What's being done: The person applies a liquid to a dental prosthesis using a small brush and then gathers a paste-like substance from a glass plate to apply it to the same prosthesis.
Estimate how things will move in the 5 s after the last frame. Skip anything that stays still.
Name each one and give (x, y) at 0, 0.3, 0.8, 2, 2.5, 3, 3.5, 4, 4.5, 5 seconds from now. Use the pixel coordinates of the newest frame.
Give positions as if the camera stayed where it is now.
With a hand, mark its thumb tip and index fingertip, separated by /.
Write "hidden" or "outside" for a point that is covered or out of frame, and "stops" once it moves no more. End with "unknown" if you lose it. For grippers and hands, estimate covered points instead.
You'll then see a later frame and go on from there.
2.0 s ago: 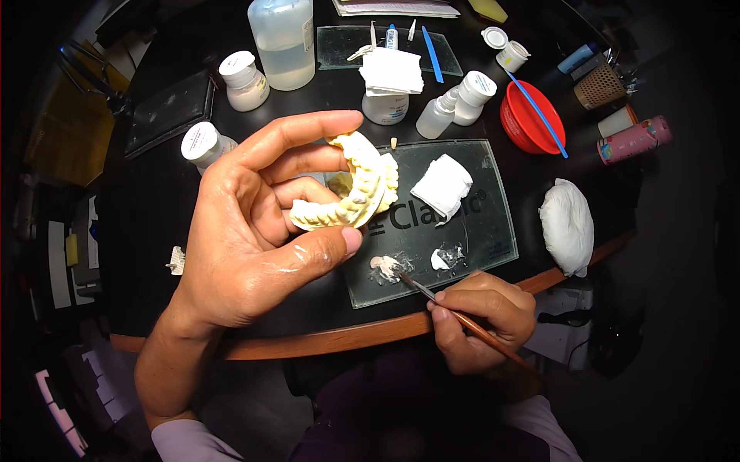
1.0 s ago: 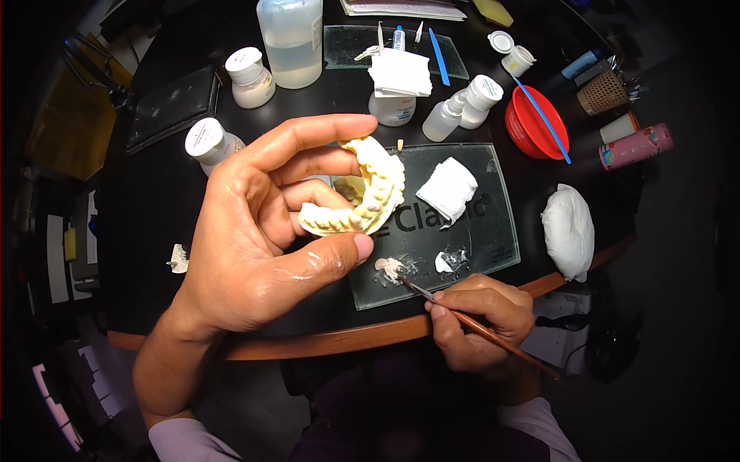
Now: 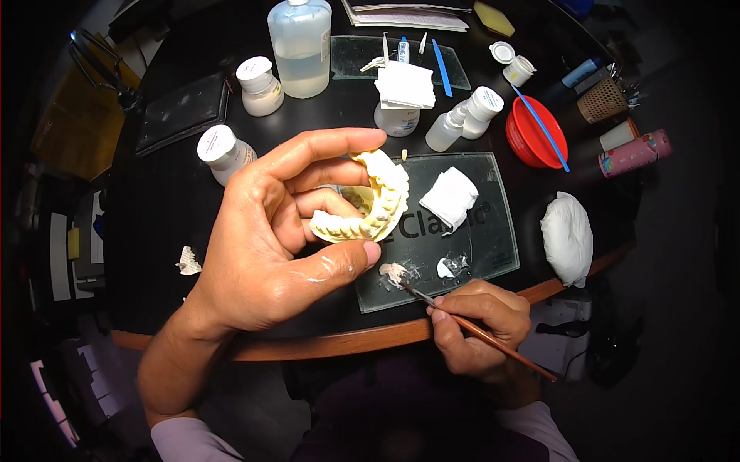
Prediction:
pale yellow dental arch model: (380, 209) (382, 221) (389, 240) (390, 243) (389, 244) (389, 245) (390, 245) (389, 243) (388, 238) (367, 203)
small brush with reddish-brown handle: (479, 331) (517, 335) (488, 333) (476, 334) (475, 334) (476, 336) (477, 336) (479, 334) (508, 328) (482, 333)
left hand: (374, 253)/(366, 141) (372, 262)/(380, 153) (377, 278)/(402, 175) (371, 285)/(396, 180) (371, 287)/(395, 183) (372, 289)/(395, 184) (371, 291)/(395, 185) (371, 288)/(394, 183) (374, 284)/(389, 175) (359, 247)/(353, 140)
right hand: (436, 310)/(439, 303) (483, 322)/(491, 306) (445, 301)/(449, 285) (429, 303)/(440, 290) (429, 304)/(439, 291) (429, 303)/(439, 292) (429, 306)/(441, 293) (430, 302)/(441, 292) (477, 294)/(496, 286) (440, 309)/(444, 304)

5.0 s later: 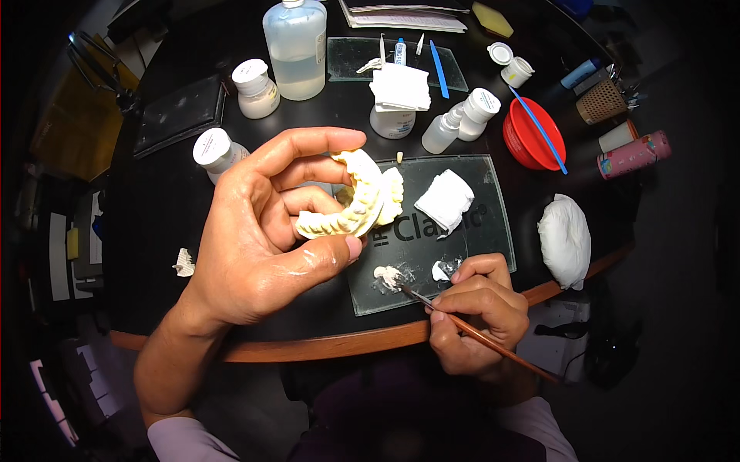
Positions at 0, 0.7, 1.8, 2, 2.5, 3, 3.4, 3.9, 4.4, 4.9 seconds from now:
pale yellow dental arch model: (363, 203) (370, 211) (380, 233) stops
small brush with reddish-brown handle: (479, 335) (475, 334) (469, 332) stops
left hand: (354, 248)/(349, 140) (361, 258)/(354, 145) (361, 280)/(383, 172) stops
right hand: (436, 310)/(440, 305) (434, 310)/(437, 304) (420, 299)/(433, 286) (419, 300)/(433, 287) (413, 297)/(429, 285) (414, 301)/(431, 288) (414, 304)/(430, 290) (413, 302)/(431, 288) stops

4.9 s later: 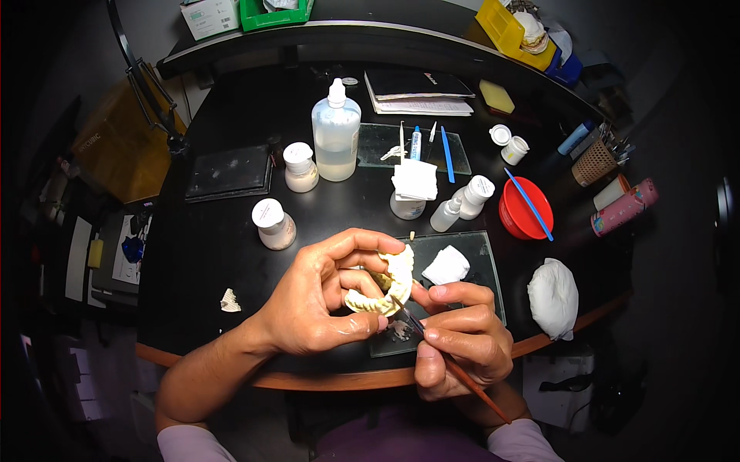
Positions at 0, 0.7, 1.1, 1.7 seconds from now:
small brush with reddish-brown handle: (451, 363) (448, 363) (484, 354) (462, 371)
left hand: (378, 326)/(395, 248) (381, 329)/(396, 251) (378, 312)/(388, 234) (377, 316)/(380, 232)
right hand: (415, 336)/(427, 328) (414, 345)/(427, 333) (458, 338)/(466, 331) (432, 355)/(436, 350)

